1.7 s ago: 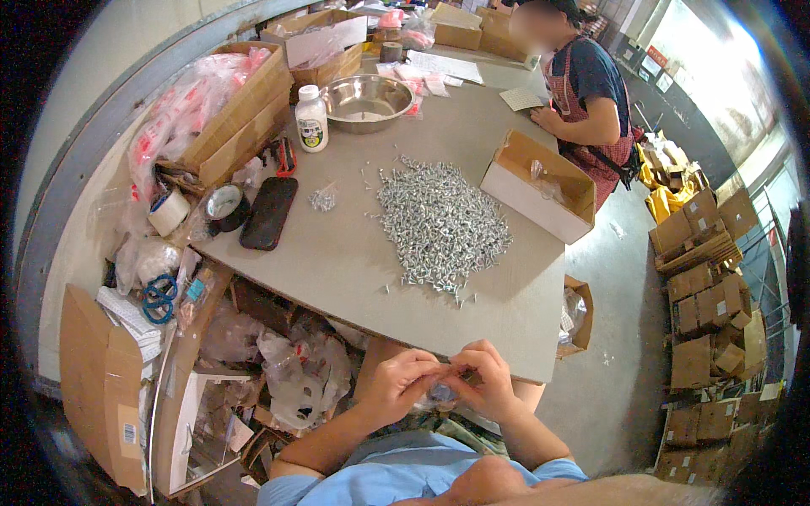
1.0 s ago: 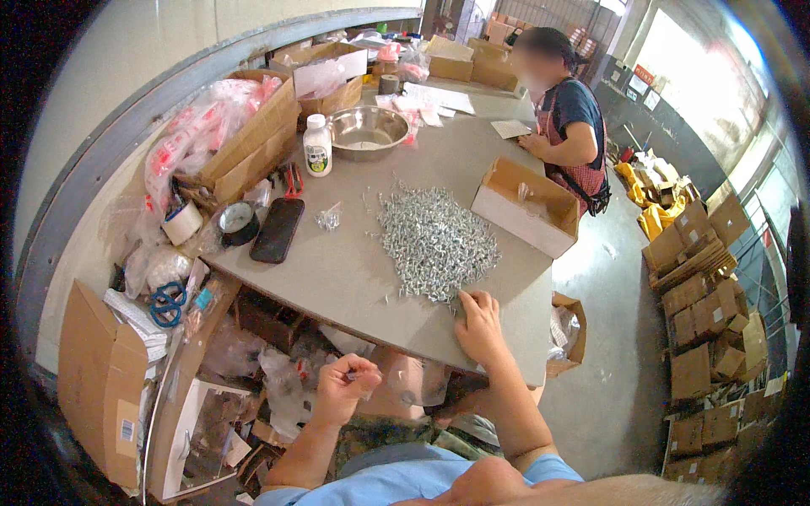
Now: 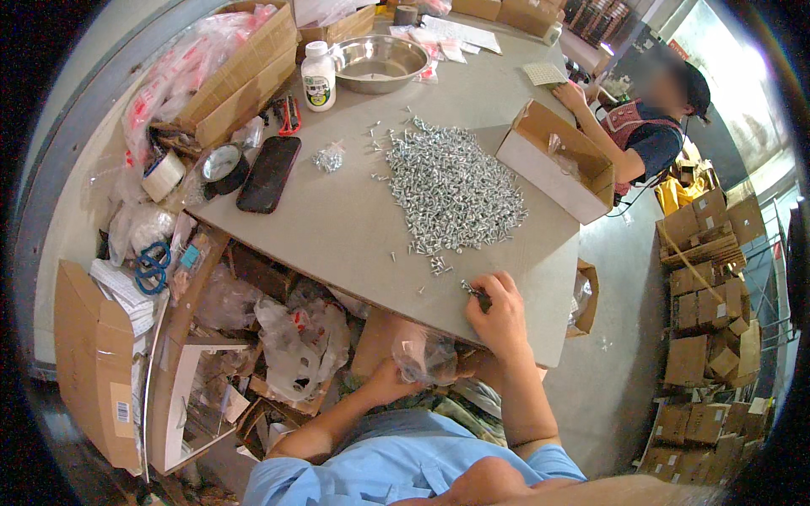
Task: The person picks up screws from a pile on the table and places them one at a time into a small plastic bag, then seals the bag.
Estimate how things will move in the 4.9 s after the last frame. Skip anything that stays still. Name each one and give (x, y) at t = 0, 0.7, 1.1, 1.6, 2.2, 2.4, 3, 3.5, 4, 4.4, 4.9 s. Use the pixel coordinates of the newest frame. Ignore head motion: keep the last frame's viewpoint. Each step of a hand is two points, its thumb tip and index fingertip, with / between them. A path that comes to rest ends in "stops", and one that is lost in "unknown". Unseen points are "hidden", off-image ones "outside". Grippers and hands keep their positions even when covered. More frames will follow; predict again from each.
pinch of silver screws: (475, 292) (472, 318) hidden hidden hidden hidden hidden hidden hidden hidden hidden
pinch of silver screws: hidden hidden (444, 267) (449, 281) (441, 341) hidden hidden hidden hidden hidden hidden
pinch of silver screws: hidden hidden hidden hidden hidden hidden hidden (446, 259) (444, 263) (441, 268) (439, 327)
right hand: (477, 297)/(478, 283) (467, 316)/(468, 306) (453, 285)/(456, 261) (442, 280)/(450, 270) (437, 340)/(437, 330) (445, 290)/(446, 276) (442, 331)/(439, 317) (443, 266)/(448, 244) (441, 268)/(446, 247) (438, 270)/(442, 255) (436, 323)/(438, 313)

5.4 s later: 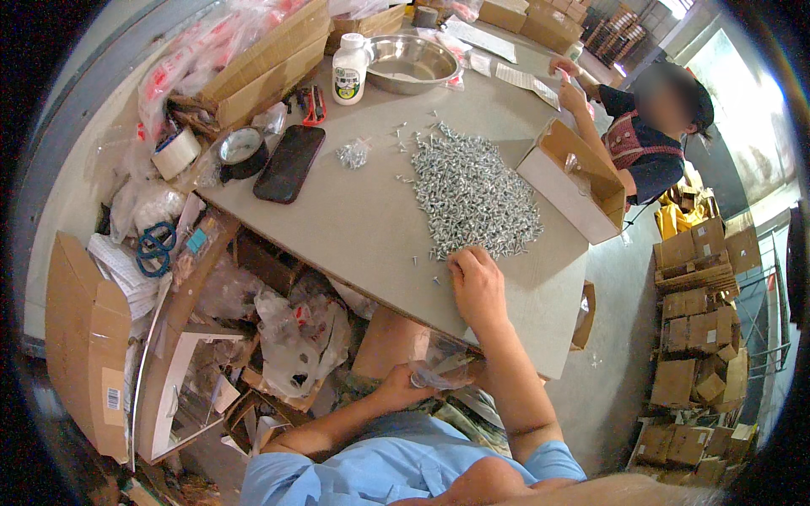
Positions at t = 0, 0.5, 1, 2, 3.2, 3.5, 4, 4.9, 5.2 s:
small clear plastic bag: (440, 368) (440, 367) (423, 368) (402, 364) (439, 363) (444, 363) (354, 187) (359, 160) (359, 160)
small clear plastic bag: hidden hidden hidden hidden hidden hidden (578, 183) (593, 171) (478, 289)
left hand: (436, 392)/(433, 380) (435, 392)/(433, 380) (431, 382)/(423, 374) (409, 374)/(407, 351) (439, 344)/(435, 341) (433, 340)/(431, 340) (362, 206)/(357, 200) (384, 236)/(376, 225) (457, 316)/(475, 299)
right hand: (454, 269)/(454, 260) (438, 304)/(439, 297) (446, 337)/(448, 332) (421, 383)/(423, 371) (450, 352)/(456, 342) (456, 353)/(461, 346) (585, 185)/(583, 183) (602, 176)/(603, 169) (496, 296)/(488, 286)

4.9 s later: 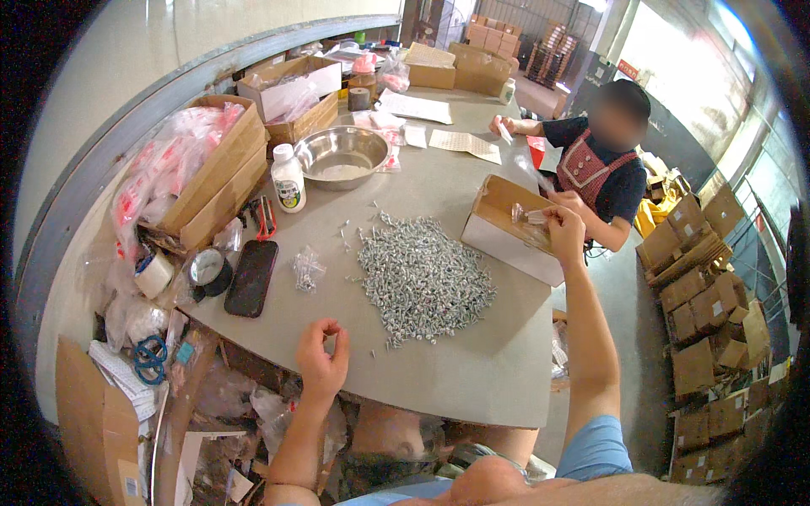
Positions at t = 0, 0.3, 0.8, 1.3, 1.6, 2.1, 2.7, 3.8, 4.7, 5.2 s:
small clear plastic bag: (537, 216) (433, 369) (390, 433) (397, 435) (412, 434) (417, 437) stops
pinch of silver screws: hidden hidden hidden (441, 365) (431, 372) (441, 381) (447, 407) hidden hidden hidden
pinch of silver screws: hidden hidden hidden hidden hidden hidden hidden hidden (447, 353) (448, 378)
left hand: (343, 335)/(333, 327) (418, 397)/(429, 380) (364, 416)/(363, 413) (363, 440)/(363, 437) (405, 460)/(402, 452) (422, 461)/(419, 451) (423, 459)/(414, 451) (425, 462)/(418, 455) stops
right hand: (546, 218)/(546, 211) (453, 371)/(443, 364) (432, 360)/(450, 319) (450, 393)/(458, 359) (436, 392)/(439, 365) (442, 387)/(443, 372) (440, 409)/(439, 398) (421, 373)/(426, 354) (439, 355)/(442, 345) (435, 388)/(435, 376)

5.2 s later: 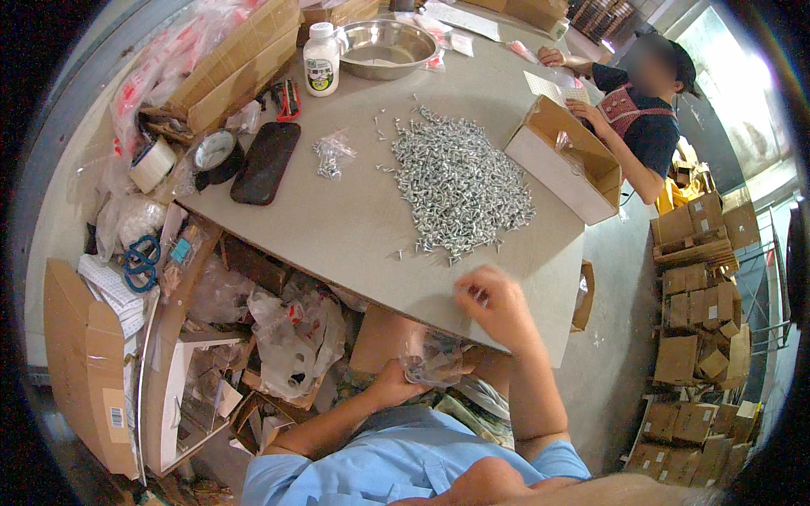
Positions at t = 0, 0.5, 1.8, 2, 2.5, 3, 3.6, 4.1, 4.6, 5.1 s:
small clear plastic bag: (432, 359) (431, 361) (414, 360) (395, 353) (404, 360) (421, 372) (435, 354) (336, 172) (322, 183) (322, 183)
small clear plastic bag: hidden hidden hidden hidden hidden hidden hidden hidden (564, 161) (587, 152)
left hand: (431, 387)/(428, 373) (431, 386)/(423, 378) (420, 378)/(410, 366) (389, 380)/(384, 361) (415, 370)/(414, 343) (425, 354)/(415, 351) (435, 322)/(424, 322) (347, 204)/(344, 198) (372, 233)/(365, 223) (384, 237)/(373, 221)
right hand: (462, 303)/(464, 291) (450, 265)/(461, 249) (443, 340)/(448, 335) (421, 371)/(415, 359) (420, 377)/(424, 365) (433, 366)/(436, 354) (454, 338)/(459, 330) (586, 181)/(585, 180) (567, 172)/(568, 172) (597, 161)/(606, 150)

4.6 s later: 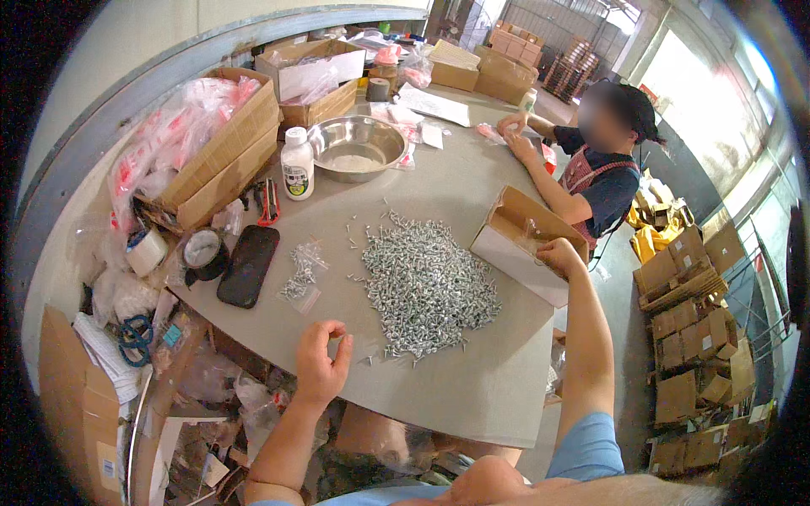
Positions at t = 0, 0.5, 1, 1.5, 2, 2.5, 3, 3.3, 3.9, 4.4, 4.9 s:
small clear plastic bag: (538, 243) (556, 237) (409, 450) (382, 447) (405, 438) (418, 438) (424, 438) (428, 441) (414, 444) (408, 441) (408, 440)
pinch of silver screws: hidden hidden hidden hidden (447, 385) (437, 390) (437, 390) (437, 390) (451, 386) (458, 392) (468, 403)
left hand: (349, 337)/(342, 327) (360, 341)/(349, 327) (403, 430)/(406, 421) (341, 434)/(339, 433) (394, 466)/(387, 458) (414, 462)/(411, 449) (420, 466)/(415, 447) (422, 466)/(416, 449) (413, 469)/(408, 457) stops
right hand: (541, 254)/(543, 253) (565, 245)/(574, 232) (458, 396)/(466, 370) (442, 399)/(446, 365) (457, 398)/(453, 389) (451, 369)/(450, 358) (362, 234)/(363, 223) (438, 317)/(433, 308) (458, 393)/(465, 372) (458, 388)/(461, 372) (460, 397)/(461, 386)

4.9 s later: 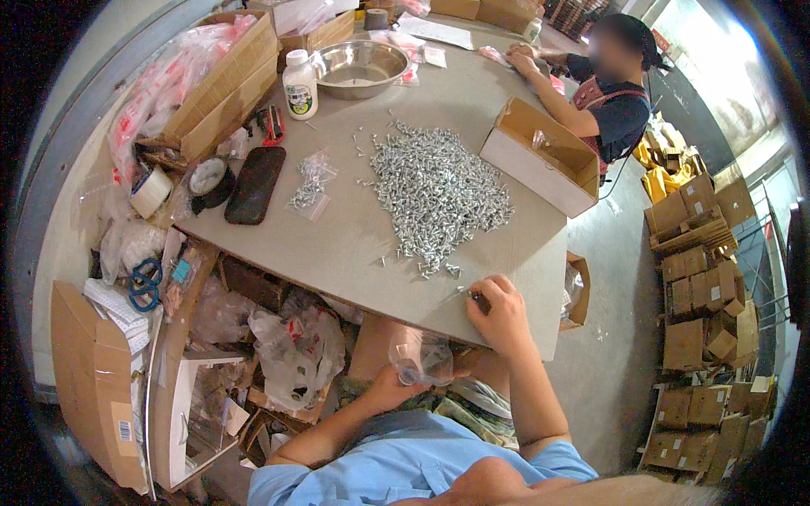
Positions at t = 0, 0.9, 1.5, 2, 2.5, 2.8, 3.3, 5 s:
pinch of silver screws: hidden hidden (448, 277) (454, 279) (464, 286) (465, 291) (449, 342) hidden
right hand: (470, 304)/(471, 292) (446, 303)/(453, 299) (449, 285)/(446, 263) (456, 296)/(465, 271) (465, 294)/(467, 277) (461, 291)/(463, 280) (445, 337)/(447, 327) (439, 297)/(444, 278)

